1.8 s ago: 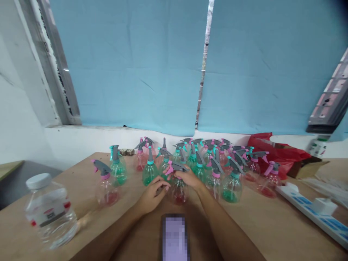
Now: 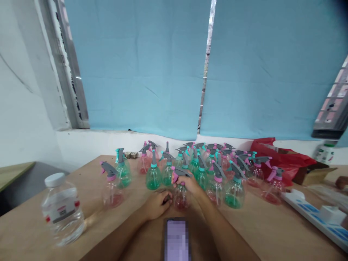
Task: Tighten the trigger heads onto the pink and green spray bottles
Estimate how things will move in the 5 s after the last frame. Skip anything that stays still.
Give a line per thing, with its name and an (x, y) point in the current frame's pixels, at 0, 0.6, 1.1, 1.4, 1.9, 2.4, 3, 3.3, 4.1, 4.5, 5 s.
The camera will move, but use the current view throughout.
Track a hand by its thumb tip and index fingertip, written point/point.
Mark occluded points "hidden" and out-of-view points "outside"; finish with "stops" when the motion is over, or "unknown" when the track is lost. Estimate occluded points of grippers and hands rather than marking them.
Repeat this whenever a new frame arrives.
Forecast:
pink spray bottle: (182, 192) (182, 192) (182, 193) (182, 192) (181, 193) (180, 192) (178, 191) (174, 190) (151, 183) (137, 177) (138, 178)
left hand: (171, 202)/(172, 200) (171, 202)/(173, 199) (171, 202)/(173, 199) (171, 202)/(173, 199) (171, 202)/(173, 200) (171, 201)/(173, 199) (168, 203)/(171, 196) (174, 199)/(170, 186) (154, 179)/(152, 175) (140, 171)/(138, 169) (141, 172)/(135, 163)

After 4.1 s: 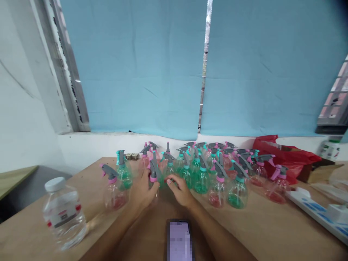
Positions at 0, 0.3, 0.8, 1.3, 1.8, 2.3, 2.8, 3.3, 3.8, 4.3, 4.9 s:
pink spray bottle: (153, 185) (138, 179) stops
green spray bottle: (155, 163) (155, 163) (149, 175) (144, 180) (169, 191) (183, 194) (179, 198) (182, 199) stops
left hand: (155, 181)/(153, 177) (141, 173)/(139, 171) (142, 174)/(136, 165) (153, 187)/(154, 180) (159, 193)/(165, 190) (166, 204)/(170, 198) (167, 204)/(171, 201) stops
right hand: (168, 181)/(165, 184) (164, 179)/(160, 174) (148, 174)/(146, 162) (156, 178)/(150, 171) (173, 178)/(174, 178) (177, 176)/(176, 173) (174, 182)/(169, 179) (173, 182)/(174, 185) (178, 184)/(173, 184) (178, 184)/(170, 181) (179, 185)/(171, 180)

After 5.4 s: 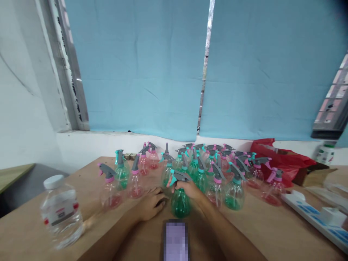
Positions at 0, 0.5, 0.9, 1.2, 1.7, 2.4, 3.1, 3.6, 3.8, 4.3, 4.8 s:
green spray bottle: (180, 198) (180, 198) (180, 198) (180, 198) (169, 190) (157, 182) (154, 179) stops
green spray bottle: (169, 173) (169, 173) (169, 173) (169, 173) (169, 173) (169, 173) (169, 173) (162, 173) (163, 173) (169, 189) (172, 190)
left hand: (165, 203)/(169, 201) (165, 203)/(169, 201) (165, 203)/(169, 201) (166, 202)/(168, 202) (167, 195)/(165, 181) (162, 186)/(153, 170) (159, 183)/(151, 168) (156, 184)/(153, 173) (164, 193)/(164, 185) (164, 195)/(165, 195) (165, 196)/(167, 195)
right hand: (177, 186)/(170, 182) (176, 186)/(168, 181) (176, 186)/(169, 181) (174, 185)/(171, 182) (169, 184)/(168, 173) (174, 183)/(168, 177) (170, 169)/(166, 159) (168, 165)/(162, 162) (171, 163)/(166, 161) (177, 175)/(176, 172) (172, 178)/(169, 175)

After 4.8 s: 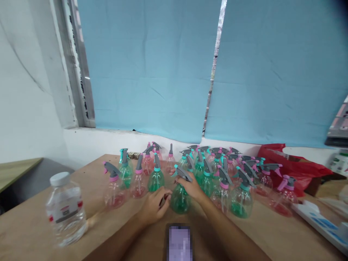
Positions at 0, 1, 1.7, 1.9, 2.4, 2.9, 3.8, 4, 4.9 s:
green spray bottle: (180, 194) (184, 203) (186, 203) (187, 203) (186, 203) (185, 203) (180, 195) (179, 191) (174, 181)
left hand: (169, 197)/(171, 197) (170, 206)/(166, 209) (171, 206)/(166, 210) (171, 206)/(166, 210) (171, 206)/(166, 209) (170, 206)/(166, 210) (168, 207)/(165, 210) (172, 207)/(175, 206) (170, 202)/(176, 194)
right hand: (177, 179)/(174, 176) (180, 185)/(177, 186) (181, 187)/(176, 186) (182, 188)/(177, 188) (182, 187)/(176, 186) (182, 187)/(174, 183) (180, 189)/(178, 180) (178, 187)/(178, 175) (188, 180)/(193, 172)

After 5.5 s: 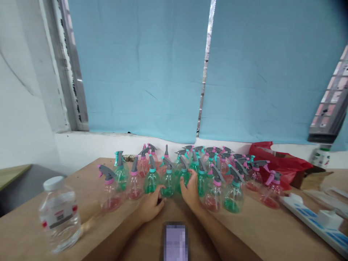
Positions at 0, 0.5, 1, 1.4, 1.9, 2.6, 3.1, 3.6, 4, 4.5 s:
green spray bottle: (184, 178) (184, 183) (182, 191) (183, 198) (182, 201) (179, 203) stops
left hand: (164, 199)/(166, 189) (163, 199)/(163, 179) (164, 199)/(163, 179) (165, 201)/(166, 190) (166, 207)/(166, 207) (165, 208)/(166, 207) (166, 208)/(168, 206) (165, 208)/(167, 207) (165, 209)/(168, 206) (165, 208)/(166, 208)
right hand: (184, 178)/(188, 170) (182, 175)/(186, 168) (182, 176)/(182, 175) (178, 183)/(172, 180) (177, 189)/(170, 186) (176, 190)/(167, 187) (176, 190)/(169, 188) (175, 189)/(167, 185) (176, 189)/(171, 191) (175, 188)/(167, 185)

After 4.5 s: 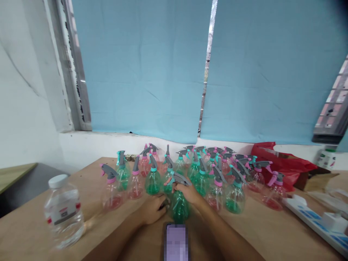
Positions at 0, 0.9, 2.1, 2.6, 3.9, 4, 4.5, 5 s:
green spray bottle: (180, 203) (182, 195) (186, 180) (185, 177) stops
green spray bottle: (202, 181) (202, 181) (202, 181) (202, 181) (198, 179) (194, 178) (180, 189) (180, 194)
right hand: (176, 188)/(168, 185) (179, 178)/(176, 177) (185, 179)/(188, 170) (185, 182)/(184, 173) (194, 162)/(193, 162) (193, 162)/(191, 162) (182, 171)/(181, 165) (178, 178)/(176, 174)

